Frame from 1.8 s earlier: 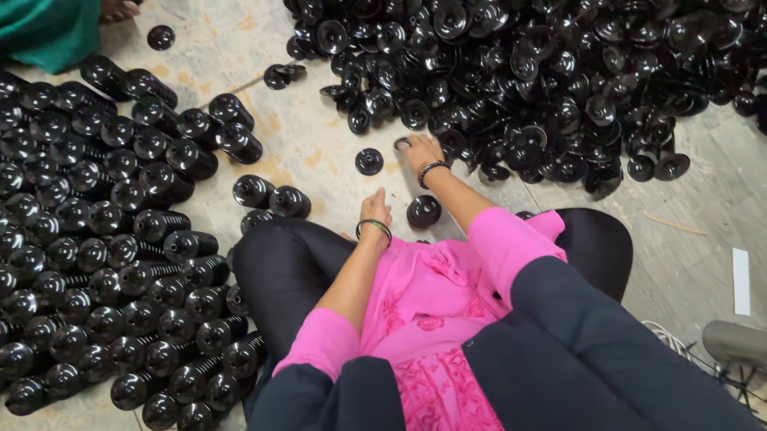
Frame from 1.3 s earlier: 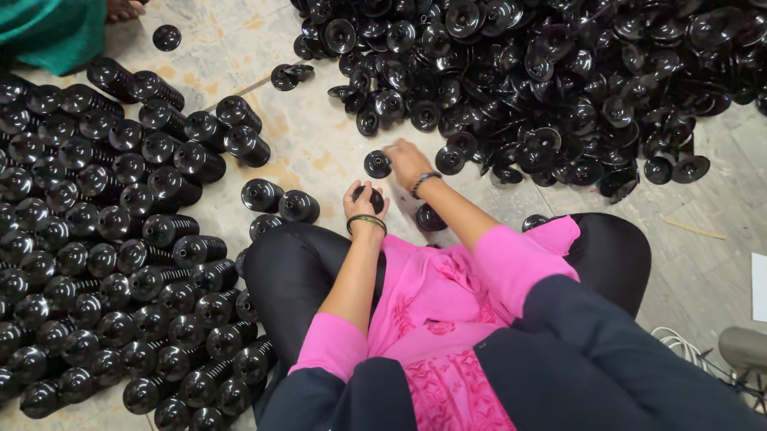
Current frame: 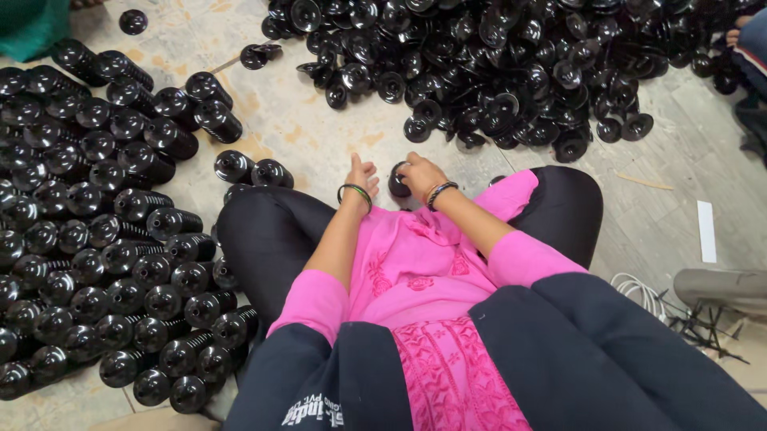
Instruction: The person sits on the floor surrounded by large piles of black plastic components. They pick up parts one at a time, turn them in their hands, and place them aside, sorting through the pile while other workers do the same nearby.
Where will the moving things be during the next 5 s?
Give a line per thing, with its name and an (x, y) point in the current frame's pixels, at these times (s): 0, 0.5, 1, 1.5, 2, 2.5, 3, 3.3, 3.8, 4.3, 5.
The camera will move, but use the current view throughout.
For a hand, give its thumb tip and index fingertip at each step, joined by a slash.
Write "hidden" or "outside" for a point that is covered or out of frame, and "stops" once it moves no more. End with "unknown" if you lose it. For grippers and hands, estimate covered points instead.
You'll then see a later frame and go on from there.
short stack of black plastic discs: (400, 181) (349, 157) (341, 154) (341, 154) (341, 154) (341, 154) (318, 155) stops
stack of nested black plastic discs: hidden hidden (404, 155) (378, 185) (370, 182) (387, 174) (402, 190) stops
black plastic disc: (417, 129) (417, 129) (417, 129) (418, 122) (375, 182) hidden hidden hidden hidden hidden hidden
black plastic disc: hidden hidden hidden hidden (445, 113) (445, 113) (447, 113) (431, 144) (385, 160) (380, 182) hidden
left hand: (351, 145)/(374, 157) (335, 142)/(330, 132) (389, 160)/(389, 172) (363, 146)/(386, 161) (346, 145)/(381, 156) (374, 144)/(382, 152) (370, 147)/(332, 140) (371, 144)/(373, 158) (355, 143)/(389, 154) (356, 137)/(387, 138) (363, 142)/(384, 158)
right hand: (405, 176)/(401, 170) (362, 153)/(354, 135) (399, 145)/(397, 140) (412, 125)/(414, 97) (379, 189)/(369, 178) (390, 173)/(390, 167) (434, 147)/(436, 124) (419, 142)/(415, 126) (392, 160)/(390, 153) (386, 176)/(385, 171) (397, 186)/(398, 182)

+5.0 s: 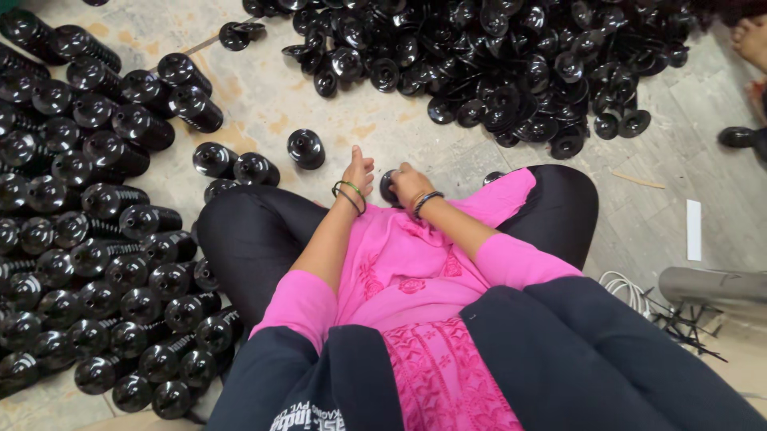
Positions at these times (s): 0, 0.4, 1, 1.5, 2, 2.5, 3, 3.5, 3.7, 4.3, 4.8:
stack of nested black plastic discs: (392, 187) (388, 191) (388, 191) (388, 191) (388, 191) (388, 191) (388, 191) (388, 191) (377, 189) (385, 184) (376, 185)
left hand: (355, 138)/(377, 154) (357, 141)/(374, 156) (387, 108)/(377, 102) outside outside outside (410, 39)/(403, 25) (397, 232)/(382, 219) (388, 196)/(362, 185) (401, 206)/(378, 172) (393, 188)/(374, 172)
right hand: (390, 184)/(392, 180) (463, 101)/(482, 83) outside unknown

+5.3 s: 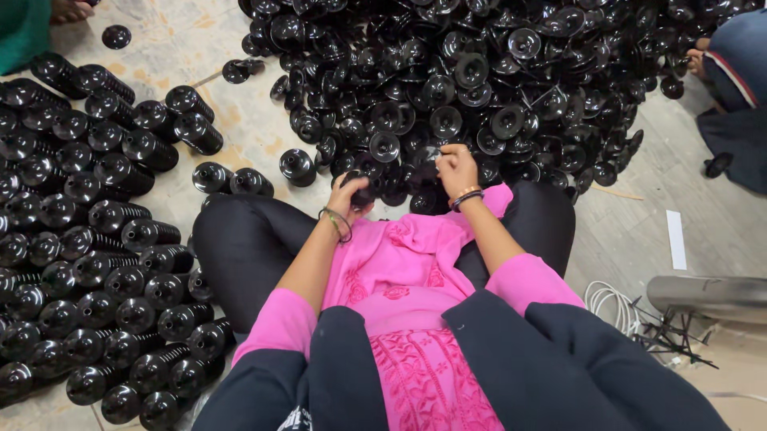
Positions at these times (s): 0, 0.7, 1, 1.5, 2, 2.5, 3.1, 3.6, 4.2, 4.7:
stack of nested black plastic discs: (358, 192) (371, 201) (356, 187) (372, 191) (376, 197) (361, 189) (373, 196) (369, 194) (362, 192) (374, 196)
black plastic disc: (383, 146) (383, 146) (384, 145) (381, 188) hidden hidden hidden hidden hidden hidden
left hand: (362, 179)/(356, 170) (374, 187)/(371, 180) (358, 169)/(348, 168) (370, 172)/(370, 170) (387, 196)/(375, 180) (368, 176)/(354, 174) (378, 185)/(373, 178) (377, 183)/(368, 175) (369, 178)/(360, 173) (376, 188)/(370, 178)
right hand: (431, 158)/(435, 149) (379, 185)/(377, 185) (377, 150)/(393, 137) (384, 200)/(390, 190) (400, 189)/(398, 189) (439, 161)/(440, 157) (393, 193)/(387, 189) (395, 196)/(390, 187) (438, 159)/(441, 147) (392, 200)/(388, 187)

